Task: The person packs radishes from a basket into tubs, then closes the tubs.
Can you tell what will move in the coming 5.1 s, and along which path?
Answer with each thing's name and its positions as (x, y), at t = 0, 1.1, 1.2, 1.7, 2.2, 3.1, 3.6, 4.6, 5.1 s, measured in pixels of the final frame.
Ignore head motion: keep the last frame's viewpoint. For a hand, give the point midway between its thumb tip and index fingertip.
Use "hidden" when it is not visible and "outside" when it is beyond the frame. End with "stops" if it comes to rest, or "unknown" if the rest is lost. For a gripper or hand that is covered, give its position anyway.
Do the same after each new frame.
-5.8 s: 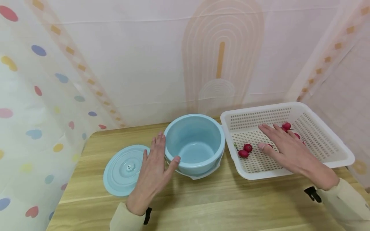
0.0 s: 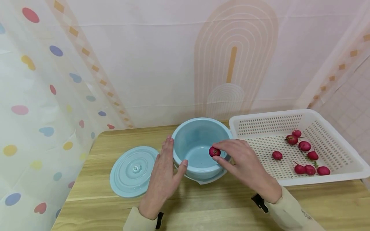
red radish: (214, 152) (216, 164) (216, 164) hidden hidden hidden hidden hidden hidden
red radish: (252, 159) (252, 159) (252, 159) (252, 159) (252, 159) (252, 159) (252, 159) (251, 159) (253, 152)
right hand: (203, 153) (224, 153) (228, 152) (242, 147) (247, 143) (242, 147) (241, 152) (240, 162) (242, 155)

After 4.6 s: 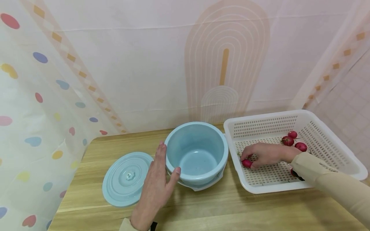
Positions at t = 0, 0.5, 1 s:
red radish: (247, 164) (248, 156) (255, 146)
right hand: (236, 165) (238, 158) (244, 147)

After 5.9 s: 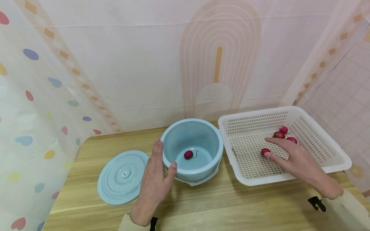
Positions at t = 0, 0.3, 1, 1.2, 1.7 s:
right hand: (256, 147) (257, 148) (264, 142) (263, 138) (258, 139)

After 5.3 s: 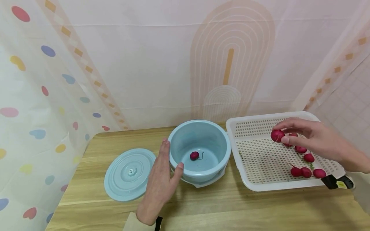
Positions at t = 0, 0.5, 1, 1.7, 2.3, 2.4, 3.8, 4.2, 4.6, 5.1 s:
red radish: (277, 135) (269, 139) (258, 145) (230, 150) (217, 150) (216, 150) (201, 151) stops
right hand: (269, 134) (261, 139) (249, 145) (222, 151) (207, 150) (207, 151) (253, 152) (268, 152) (278, 155) (283, 157)

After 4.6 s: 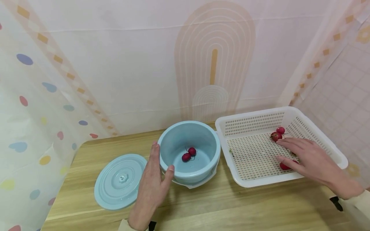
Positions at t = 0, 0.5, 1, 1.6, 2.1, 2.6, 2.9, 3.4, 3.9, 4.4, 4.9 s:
red radish: (284, 166) (284, 166) (284, 166) (284, 166) (284, 165) (284, 165) (283, 160) (284, 152) (281, 145) (270, 142) (255, 140)
right hand: (267, 151) (272, 152) (273, 159) (272, 162) (273, 164) (272, 165) (273, 160) (273, 152) (272, 146) (261, 144) (247, 143)

